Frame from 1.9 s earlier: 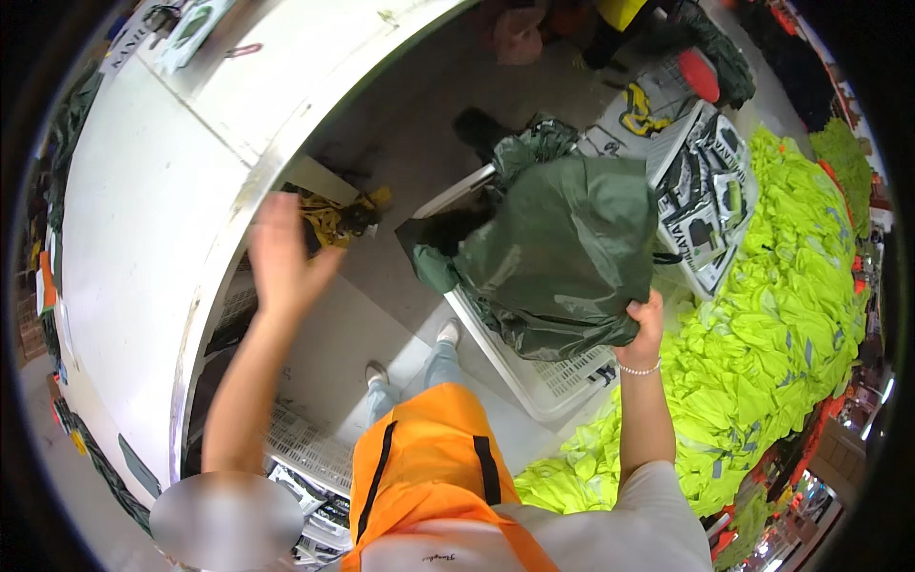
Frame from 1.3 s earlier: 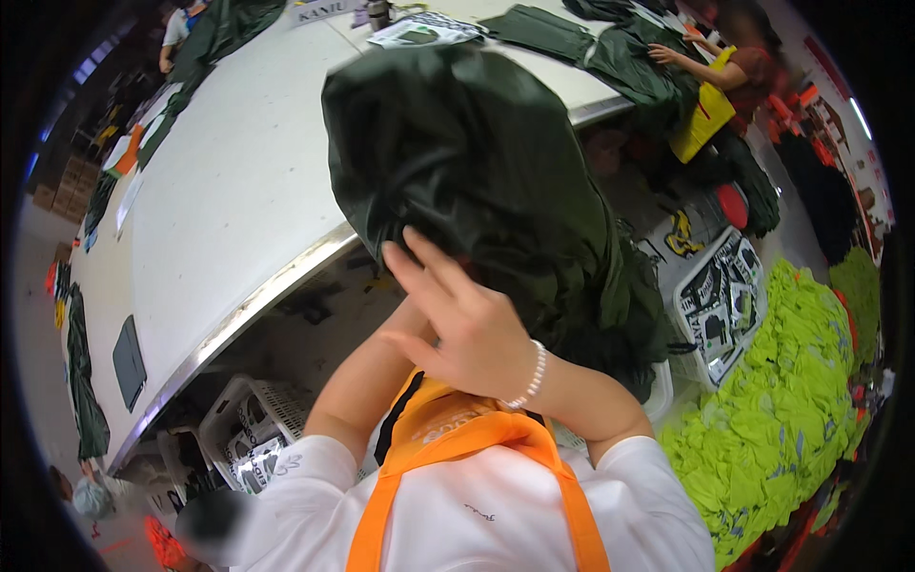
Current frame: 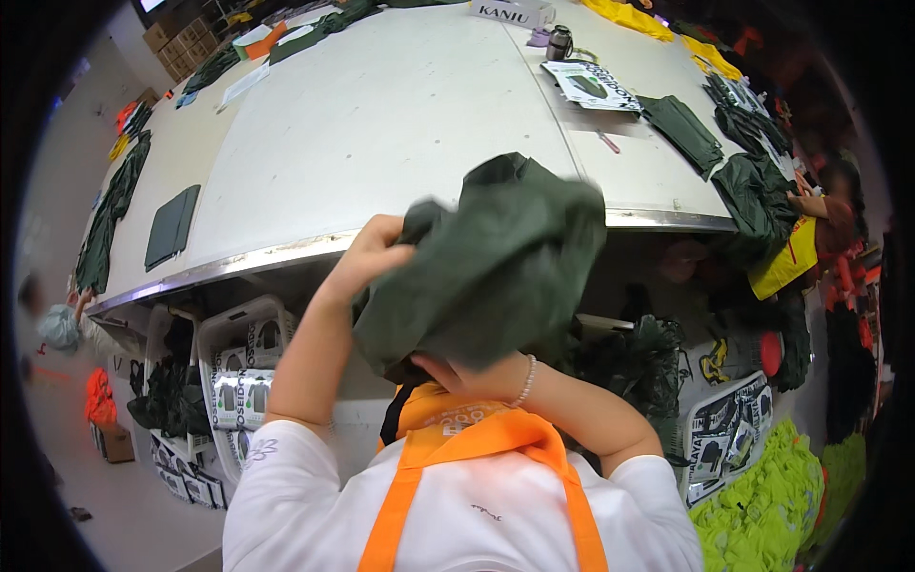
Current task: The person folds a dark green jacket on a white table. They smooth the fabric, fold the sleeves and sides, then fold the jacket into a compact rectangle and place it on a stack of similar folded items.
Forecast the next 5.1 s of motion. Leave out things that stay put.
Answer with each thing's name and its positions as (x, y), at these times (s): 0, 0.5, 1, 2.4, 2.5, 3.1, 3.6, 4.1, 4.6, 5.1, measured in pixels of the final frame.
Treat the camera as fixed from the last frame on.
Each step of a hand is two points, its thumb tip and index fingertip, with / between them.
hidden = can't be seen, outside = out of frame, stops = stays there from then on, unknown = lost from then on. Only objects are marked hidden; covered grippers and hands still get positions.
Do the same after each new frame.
dark green jacket: (479, 272) (402, 420) (403, 214) (389, 171) (394, 177) (348, 121) (347, 204) (438, 144) (484, 182) (551, 290)
left hand: (414, 261)/(436, 244) (302, 359)/(354, 358) (299, 118)/(301, 86) outside outside (64, 147)/(80, 111) (315, 91)/(312, 88) (427, 22)/(443, 28) (432, 101)/(451, 109) (500, 300)/(511, 305)
right hand: (435, 379)/(417, 351) (521, 324)/(473, 278) (583, 184)/(582, 194) (499, 266)/(490, 215) (528, 229)/(521, 203) outside (354, 8)/(364, 2) (448, 149)/(455, 129) (494, 149)/(491, 138) (623, 290)/(613, 276)

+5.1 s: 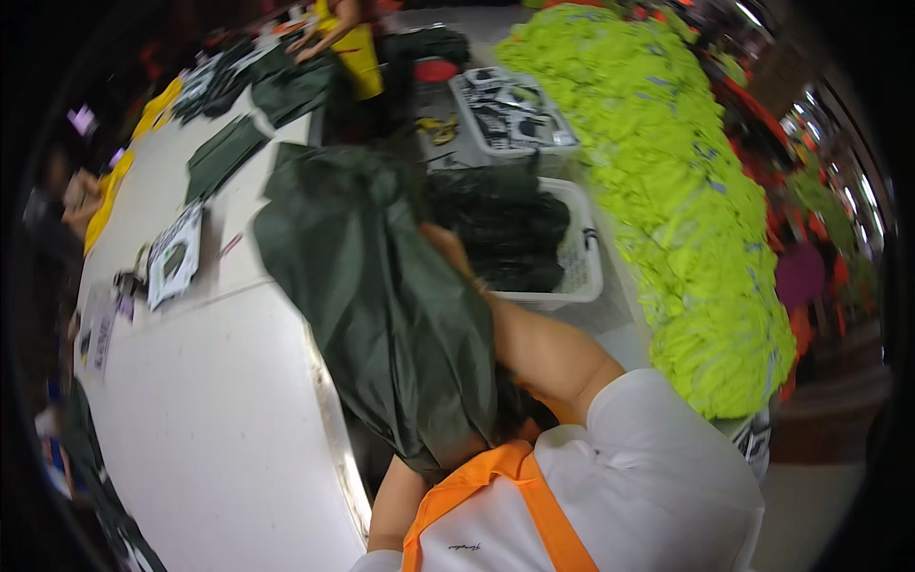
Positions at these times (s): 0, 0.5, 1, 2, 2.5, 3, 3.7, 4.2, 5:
dark green jacket: (386, 307) (538, 400) (749, 293) (704, 242) (704, 242) (704, 242) hidden hidden hidden
dark green jacket: hidden hidden hidden (502, 261) (491, 266) (479, 163) (470, 276) (429, 514) (451, 478)
left hand: (417, 369)/(415, 354) (601, 361)/(593, 348) (768, 179)/(746, 167) (475, 380)/(455, 375) (307, 376)/(272, 362) (448, 244)/(431, 263) (486, 367)/(446, 399) (393, 494)/(355, 463) unknown
right hand: (416, 246)/(400, 256) (624, 370)/(619, 368) (822, 215)/(817, 221) (555, 280)/(556, 282) (509, 286)/(504, 285) (499, 207)/(491, 205) (472, 237)/(469, 242) (526, 456)/(497, 485) (152, 189)/(130, 173)

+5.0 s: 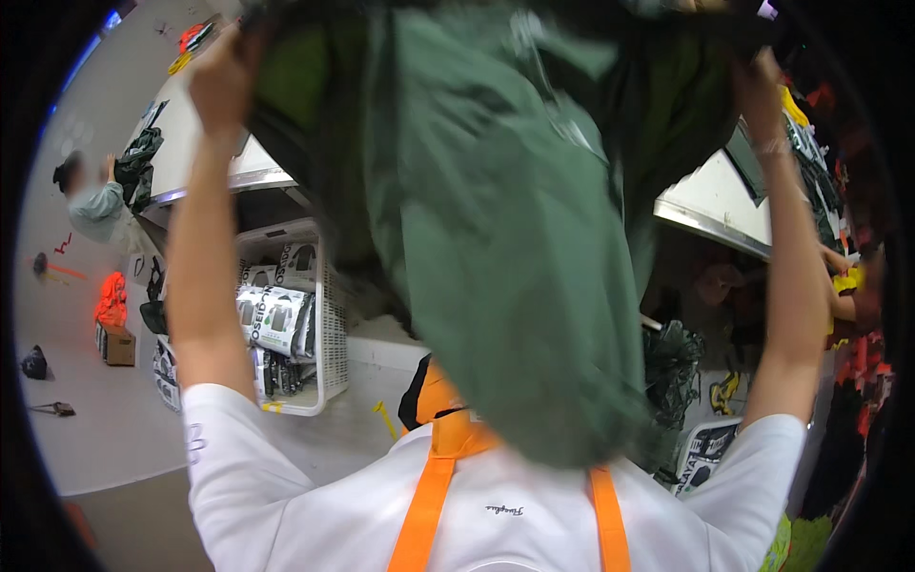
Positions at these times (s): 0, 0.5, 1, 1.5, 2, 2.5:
dark green jacket: (500, 186) (407, 110) (360, 14) (459, 88) (454, 104) (455, 96)

